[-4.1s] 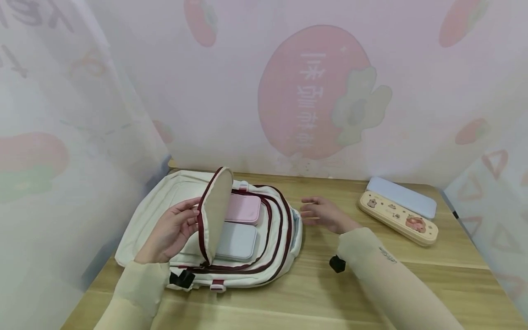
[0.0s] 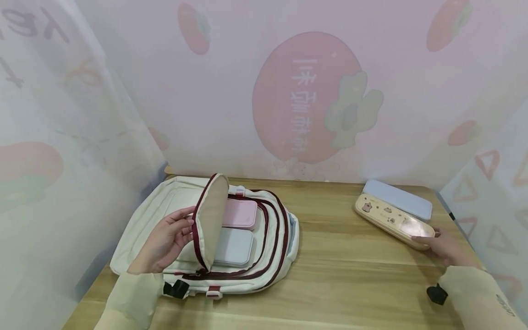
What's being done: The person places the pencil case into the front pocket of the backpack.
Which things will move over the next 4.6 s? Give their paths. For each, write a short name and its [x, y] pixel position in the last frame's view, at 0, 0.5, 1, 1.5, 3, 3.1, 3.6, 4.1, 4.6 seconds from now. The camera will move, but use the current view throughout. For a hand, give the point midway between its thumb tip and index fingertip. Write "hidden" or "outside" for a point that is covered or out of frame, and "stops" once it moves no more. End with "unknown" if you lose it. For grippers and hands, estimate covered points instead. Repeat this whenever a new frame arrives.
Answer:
cream cartoon pencil case: hidden [395, 221] [394, 222] [389, 221] [357, 218] [355, 218] [347, 219] [341, 219] [329, 220]

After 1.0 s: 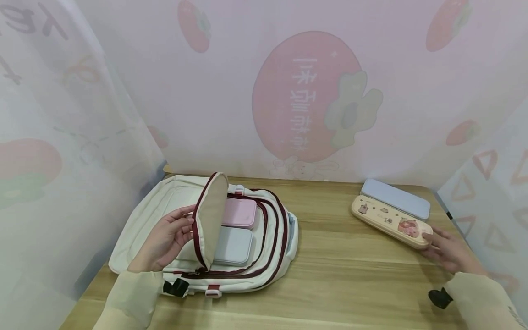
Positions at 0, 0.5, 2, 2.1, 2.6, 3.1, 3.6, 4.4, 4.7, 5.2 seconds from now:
cream cartoon pencil case: [392, 221] [387, 221] [356, 217] [354, 218] [346, 218] [340, 218] [328, 219] [308, 224] [302, 225] [289, 227]
right hand: [416, 228] [411, 229] [382, 219] [380, 218] [372, 217] [363, 217] [355, 217] [335, 219] [329, 219] [316, 219]

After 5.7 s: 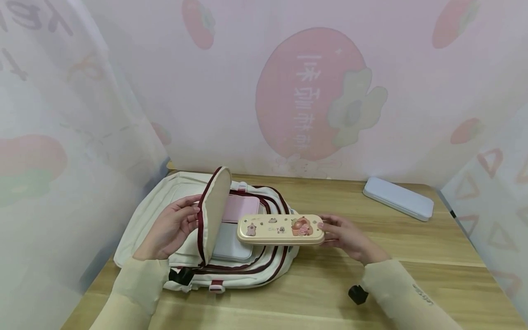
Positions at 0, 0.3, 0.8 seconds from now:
cream cartoon pencil case: [280, 229] [275, 232] [268, 235]
right hand: [308, 220] [302, 222] [295, 225]

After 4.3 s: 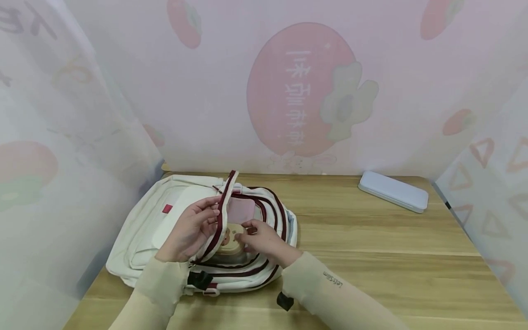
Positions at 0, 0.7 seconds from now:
left hand: [215, 203] [196, 201]
right hand: [229, 230] [248, 227]

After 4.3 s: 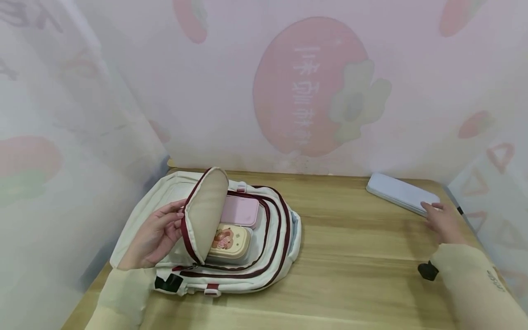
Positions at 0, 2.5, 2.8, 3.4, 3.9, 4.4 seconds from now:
light blue pencil case: [403, 194] [393, 215] stops
right hand: [419, 202] [411, 220] [409, 224] [414, 221] [410, 219] [411, 217]

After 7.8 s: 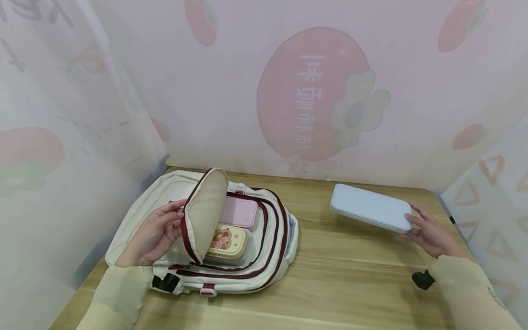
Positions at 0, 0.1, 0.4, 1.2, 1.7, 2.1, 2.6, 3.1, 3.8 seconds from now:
light blue pencil case: [371, 208] [371, 207] [368, 206] [357, 204] [351, 203] [347, 203] [343, 203] [336, 204] [324, 205]
right hand: [393, 206] [392, 205] [389, 205] [380, 201] [375, 199] [370, 199] [366, 198] [359, 199] [345, 199]

